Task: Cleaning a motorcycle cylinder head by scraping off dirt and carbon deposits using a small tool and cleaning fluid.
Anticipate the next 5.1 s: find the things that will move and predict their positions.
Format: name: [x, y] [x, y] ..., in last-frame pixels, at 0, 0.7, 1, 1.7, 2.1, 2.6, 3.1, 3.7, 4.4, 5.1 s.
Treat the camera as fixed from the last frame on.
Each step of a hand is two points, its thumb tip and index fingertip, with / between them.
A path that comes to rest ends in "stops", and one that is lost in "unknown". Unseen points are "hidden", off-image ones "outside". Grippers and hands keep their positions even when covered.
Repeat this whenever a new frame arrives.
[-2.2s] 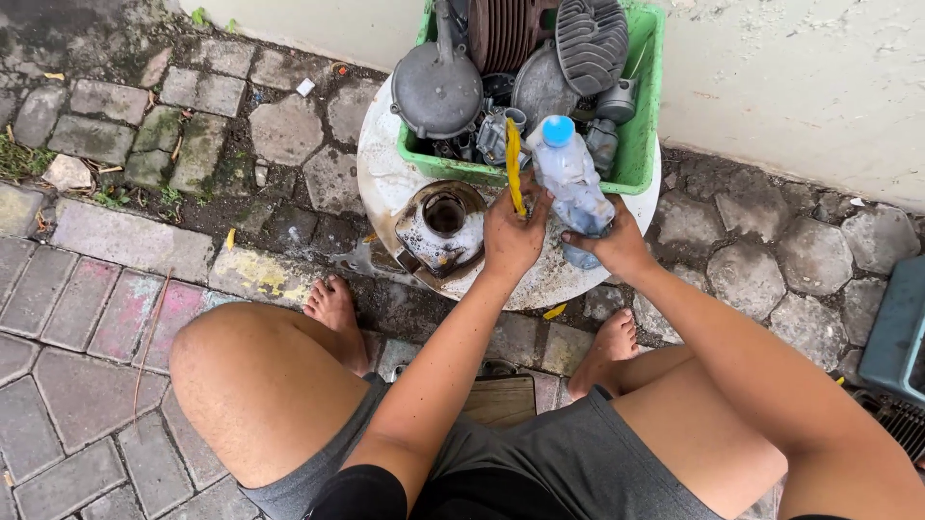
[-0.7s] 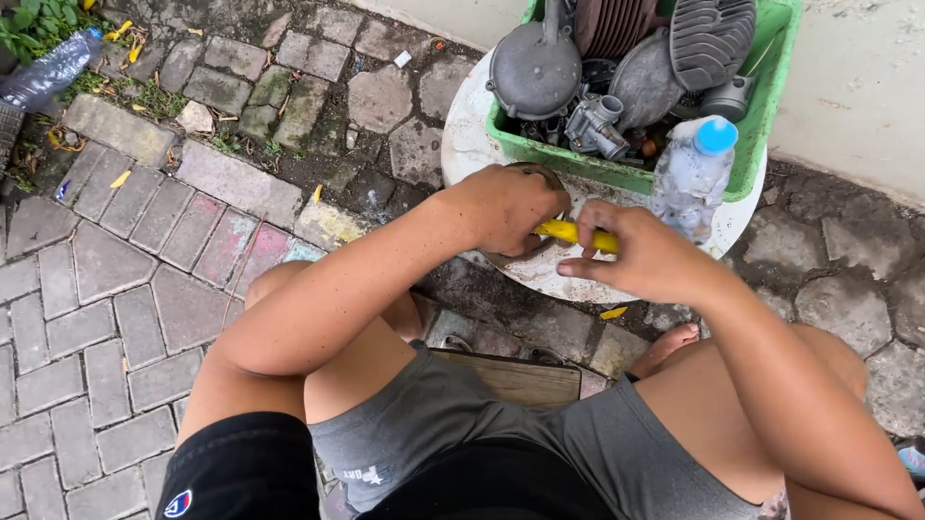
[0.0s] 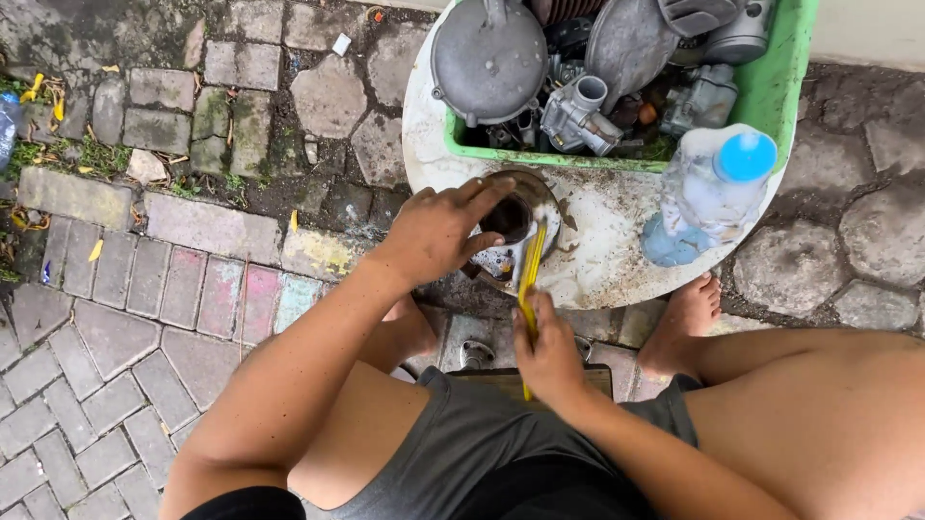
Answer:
yellow cleaning brush: [528, 292] [541, 294] [539, 286] [521, 293] [517, 309] [523, 307] [528, 294] [547, 252] [503, 309] [457, 268]
left hand: [503, 238]/[505, 185] [504, 241]/[512, 183] [505, 245]/[513, 181] [505, 242]/[514, 181] [506, 239]/[514, 186] [506, 239]/[513, 185] [504, 241]/[512, 186] [503, 243]/[512, 187] [447, 224]/[477, 183] [475, 213]/[484, 198]
right hand: [517, 313]/[522, 299] [535, 304]/[538, 299] [531, 292]/[534, 292] [513, 296]/[517, 294] [516, 309]/[519, 304] [516, 309]/[523, 307] [524, 317]/[526, 293] [536, 288]/[538, 262] [521, 349]/[506, 307] [468, 309]/[460, 275]

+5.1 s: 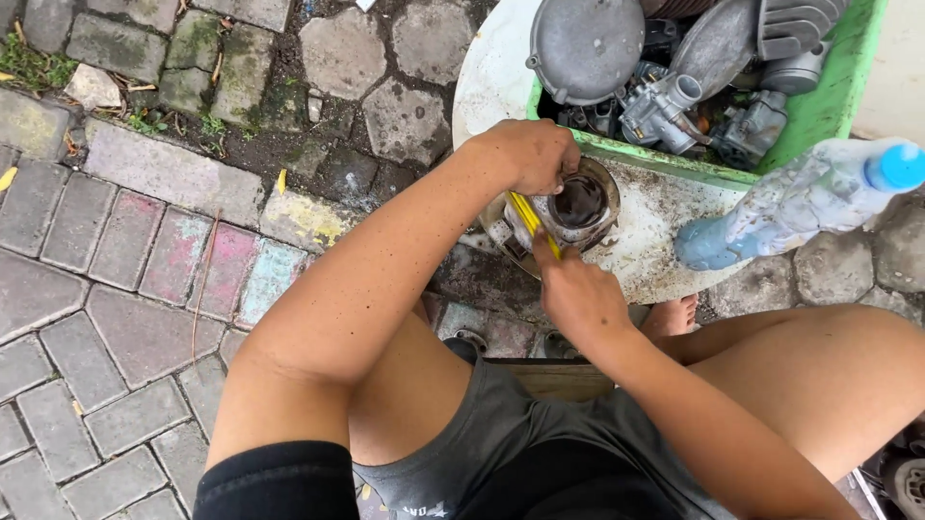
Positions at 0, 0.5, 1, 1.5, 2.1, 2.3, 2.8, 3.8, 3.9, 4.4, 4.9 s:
yellow cleaning brush: [548, 241] [561, 252] [595, 262] [593, 286] [542, 263] [581, 292] [633, 292] [607, 255] [607, 264] [631, 253] [643, 211]
dirty round cylinder head: [567, 211] [563, 213] [560, 210] [561, 211] [564, 212] [567, 214] [570, 217] [591, 212] [591, 212] [615, 210] [607, 222]
left hand: [562, 190]/[568, 176] [557, 185]/[576, 174] [560, 187]/[579, 170] [562, 189]/[578, 171] [562, 189]/[577, 173] [562, 190]/[579, 177] [561, 194]/[579, 181] [582, 211]/[589, 172] [581, 207]/[588, 168] [629, 240]/[600, 171] [581, 244]/[628, 197]
right hand: [560, 284]/[545, 250] [578, 287]/[560, 261] [606, 297]/[589, 265] [606, 311]/[584, 295] [559, 309]/[538, 272] [595, 325]/[576, 290] [652, 324]/[633, 299] [600, 270]/[600, 252] [599, 279]/[598, 261] [623, 284]/[622, 257] [653, 271]/[639, 234]

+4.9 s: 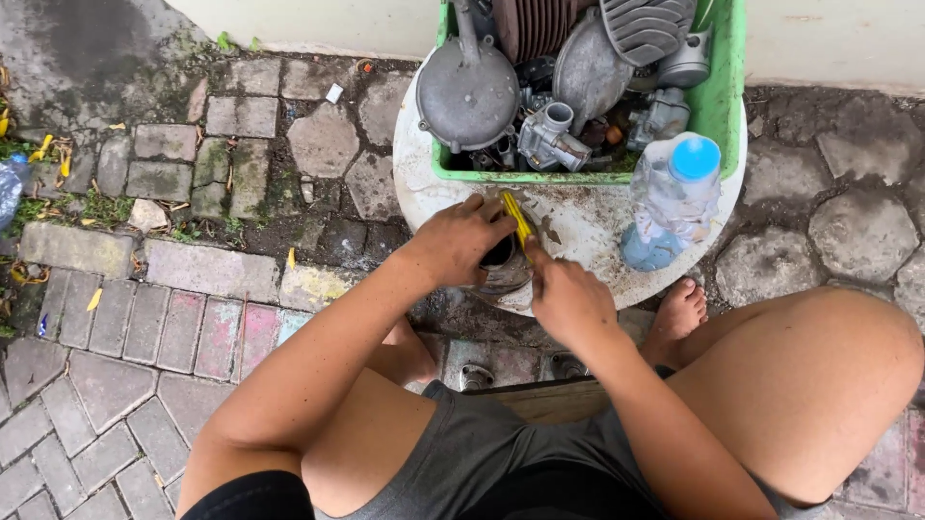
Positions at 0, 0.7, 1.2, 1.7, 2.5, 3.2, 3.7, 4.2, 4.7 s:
yellow cleaning brush: [526, 237] [535, 230] [536, 251] [553, 261] [536, 254] [522, 240] [521, 269] [544, 238] [543, 260]
left hand: [481, 277]/[514, 226] [482, 275]/[495, 224] [518, 271]/[479, 224] [492, 282]/[512, 235] [483, 282]/[482, 228] [485, 281]/[478, 228] [481, 279]/[476, 228] [495, 277]/[484, 214] [492, 279]/[489, 217]
right hand: [544, 289]/[533, 257] [542, 301]/[541, 253] [551, 307]/[544, 262] [570, 287]/[558, 266] [553, 303]/[541, 267] [541, 278]/[526, 253] [533, 311]/[527, 275] [547, 277]/[542, 259] [547, 289]/[540, 270]

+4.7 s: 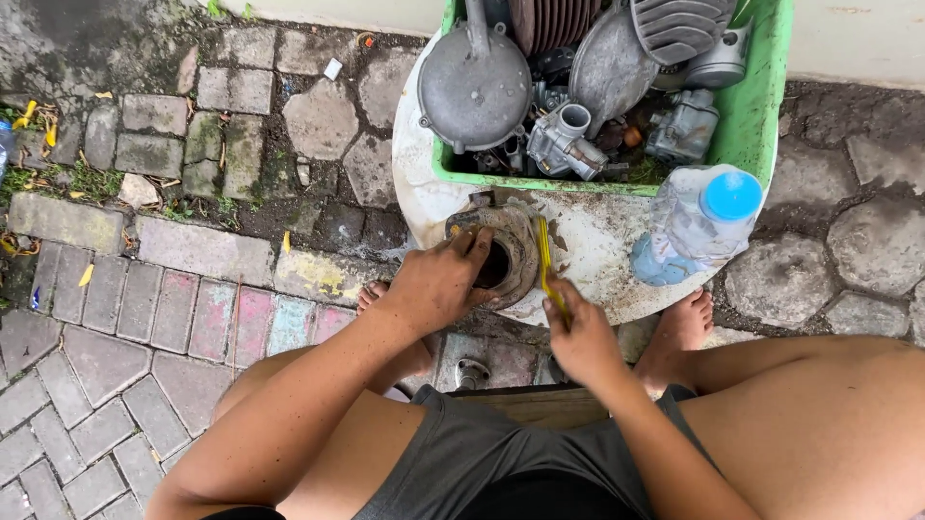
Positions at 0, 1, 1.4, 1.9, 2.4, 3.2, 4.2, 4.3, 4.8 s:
yellow cleaning brush: [545, 279] [526, 318] [505, 352] [514, 328] [488, 363] [520, 289] [538, 268] [538, 270] [535, 284]
dirty round cylinder head: [496, 254] [499, 255] [499, 259] [499, 260] [497, 262] [485, 278] [465, 278] [467, 279] [475, 274]
left hand: [490, 301]/[489, 233] [495, 302]/[494, 227] [495, 302]/[493, 225] [494, 301]/[490, 234] [493, 304]/[490, 235] [480, 315]/[473, 261] [460, 317]/[465, 261] [461, 318]/[468, 258] [467, 312]/[479, 249]
right hand: [548, 312]/[542, 289] [520, 331]/[523, 317] [494, 357]/[506, 342] [495, 345]/[511, 322] [481, 370]/[499, 345] [531, 332]/[522, 284] [545, 294]/[547, 276] [538, 291]/[542, 277] [537, 306]/[531, 281]

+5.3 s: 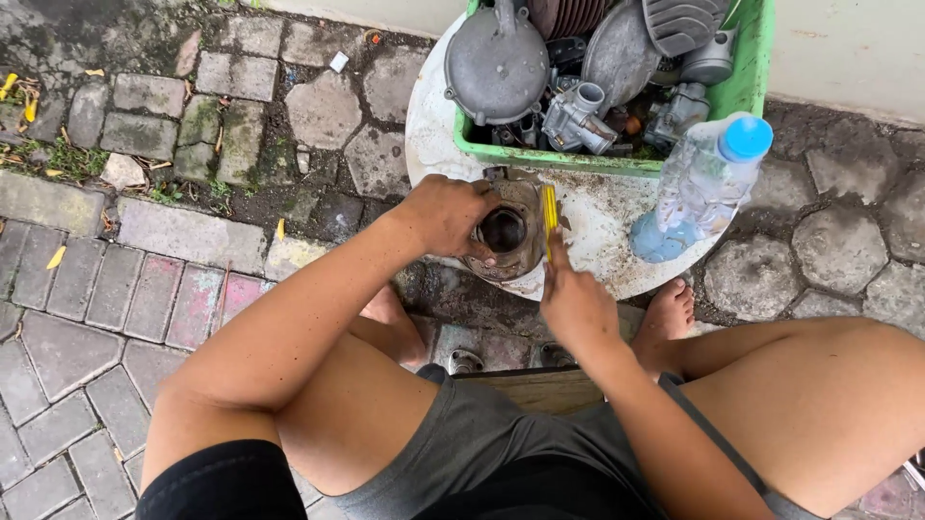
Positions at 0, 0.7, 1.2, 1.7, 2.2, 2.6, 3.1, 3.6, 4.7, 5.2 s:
yellow cleaning brush: [552, 231] [580, 253] [600, 257] [559, 281] [543, 296] [577, 327] [516, 287] [551, 289] [525, 293] [552, 313]
dirty round cylinder head: [504, 227] [516, 231] [534, 231] [542, 239] [542, 236] [531, 236] [519, 243] [518, 243] [522, 241] [531, 241]
left hand: [495, 265]/[502, 203] [522, 263]/[527, 246] [571, 232]/[566, 216] [564, 240]/[580, 210] [561, 230]/[575, 211] [548, 230]/[570, 209] [544, 234]/[550, 212] [541, 235]/[549, 207] [549, 230]/[551, 207] [555, 270]/[560, 209]
right hand: [552, 276]/[559, 240] [581, 286]/[578, 257] [599, 286]/[603, 252] [549, 298]/[561, 275] [528, 305]/[548, 279] [580, 352]/[584, 327] [540, 332]/[530, 294] [569, 318]/[558, 295] [546, 319]/[537, 298] [555, 318]/[550, 312]

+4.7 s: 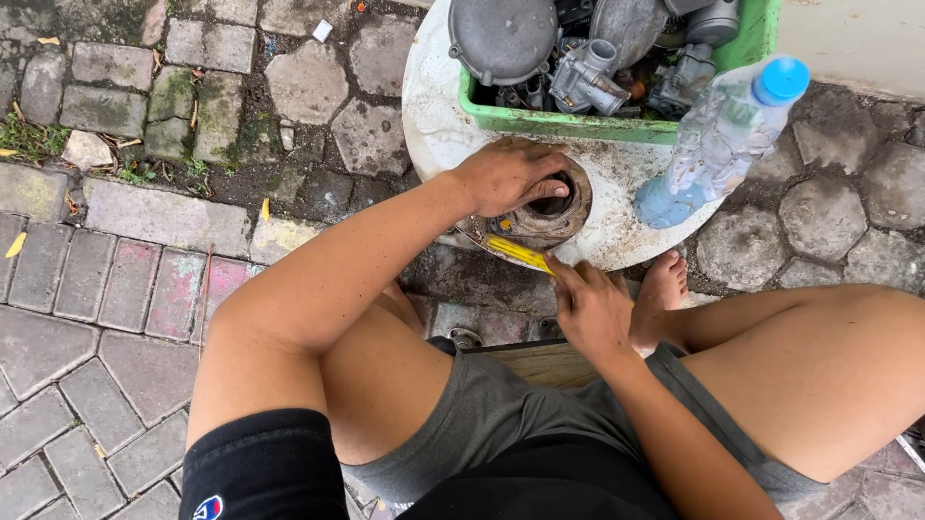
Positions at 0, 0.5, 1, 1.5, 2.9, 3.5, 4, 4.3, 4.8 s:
yellow cleaning brush: [538, 261] [565, 281] [575, 267] [575, 266] [578, 262] [581, 276] [589, 236] [601, 208] [609, 225]
left hand: [568, 190]/[565, 169] [573, 232]/[574, 171] [569, 222]/[579, 167] [569, 221]/[583, 163] [565, 227]/[579, 165] [565, 229]/[581, 164] [554, 242]/[566, 165] stops
right hand: [561, 286]/[550, 265] [569, 286]/[563, 280] [573, 278]/[571, 276] [571, 272]/[568, 269] [572, 278]/[567, 281] [579, 288]/[574, 287] [585, 286]/[583, 249] [604, 259]/[599, 219] [617, 271]/[607, 234]

